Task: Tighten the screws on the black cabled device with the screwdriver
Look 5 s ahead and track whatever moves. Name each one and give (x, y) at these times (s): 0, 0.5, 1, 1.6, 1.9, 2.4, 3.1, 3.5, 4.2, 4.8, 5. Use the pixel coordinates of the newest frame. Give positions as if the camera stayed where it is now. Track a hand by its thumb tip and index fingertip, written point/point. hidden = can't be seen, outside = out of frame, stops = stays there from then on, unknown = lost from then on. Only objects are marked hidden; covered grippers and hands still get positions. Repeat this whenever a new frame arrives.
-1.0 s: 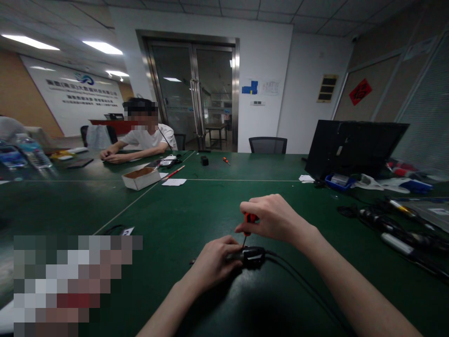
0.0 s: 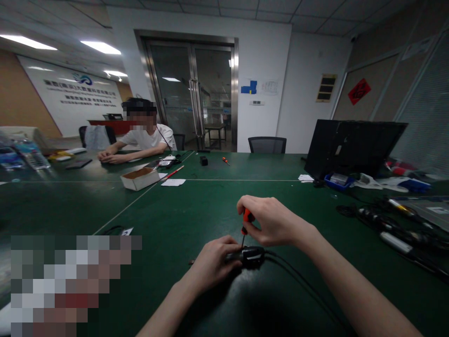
right hand: (246, 225)/(241, 218) (244, 226)/(241, 219) (234, 228)/(248, 217) (246, 222)/(239, 213) (237, 228)/(245, 217) (240, 227)/(242, 217) (242, 225)/(240, 214) (245, 225)/(243, 216) (245, 225)/(243, 217) (239, 225)/(250, 216) (248, 225)/(243, 216)

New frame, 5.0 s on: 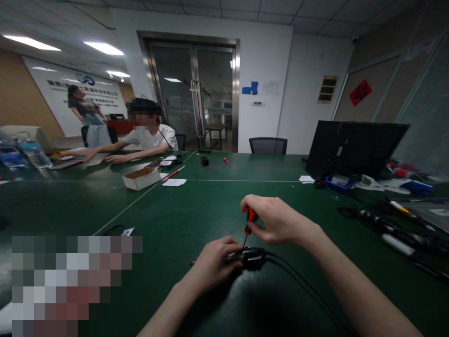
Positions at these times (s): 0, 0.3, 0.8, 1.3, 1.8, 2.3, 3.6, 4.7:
right hand: (249, 225)/(244, 216) (244, 225)/(245, 216) (249, 224)/(245, 217) (250, 225)/(246, 219) (243, 227)/(246, 218) (237, 229)/(247, 219) (238, 229)/(247, 218) (240, 225)/(245, 218)

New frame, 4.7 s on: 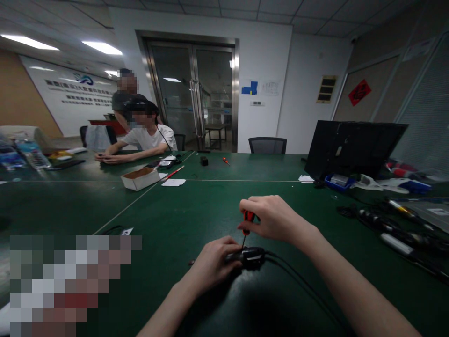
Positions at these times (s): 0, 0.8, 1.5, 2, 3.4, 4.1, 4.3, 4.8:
right hand: (239, 225)/(244, 218) (238, 228)/(246, 218) (239, 226)/(246, 216) (244, 223)/(242, 216) (239, 226)/(248, 217) (238, 221)/(249, 216) (241, 222)/(244, 217) (240, 234)/(245, 229)

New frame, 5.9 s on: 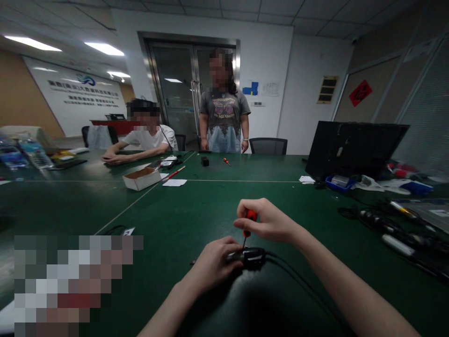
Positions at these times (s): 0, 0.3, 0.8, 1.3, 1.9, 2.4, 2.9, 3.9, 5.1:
right hand: (235, 224)/(243, 225) (237, 212)/(241, 215) (239, 223)/(240, 213) (235, 215)/(241, 221) (241, 222)/(241, 212) (241, 211)/(242, 215) (240, 222)/(243, 212) (236, 215)/(249, 212) (237, 218)/(244, 211)

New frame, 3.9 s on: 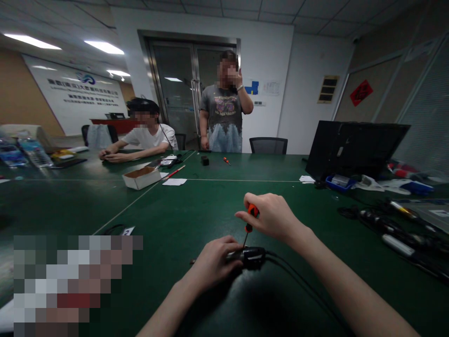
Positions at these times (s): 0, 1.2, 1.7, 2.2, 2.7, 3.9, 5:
left hand: (240, 264)/(247, 255) (240, 263)/(246, 254) (239, 263)/(247, 255) (240, 264)/(247, 254) (240, 263)/(247, 255) (242, 253)/(246, 253) (242, 253)/(245, 255)
right hand: (236, 214)/(249, 212) (237, 217)/(244, 211) (237, 214)/(243, 218) (240, 219)/(243, 209) (237, 204)/(242, 214) (238, 217)/(244, 207) (245, 217)/(242, 207)

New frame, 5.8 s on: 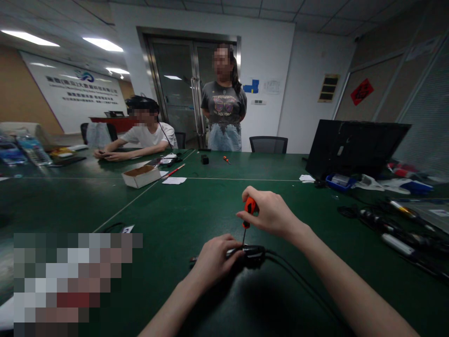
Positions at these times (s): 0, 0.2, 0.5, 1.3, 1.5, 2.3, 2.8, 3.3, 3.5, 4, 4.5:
right hand: (238, 216)/(244, 204) (242, 215)/(240, 203) (236, 212)/(242, 208) (241, 214)/(247, 211) (237, 208)/(244, 207) (238, 204)/(243, 208) (239, 212)/(243, 202) (238, 211)/(236, 201) (243, 210)/(233, 201) (239, 209)/(239, 198) (240, 207)/(244, 195)

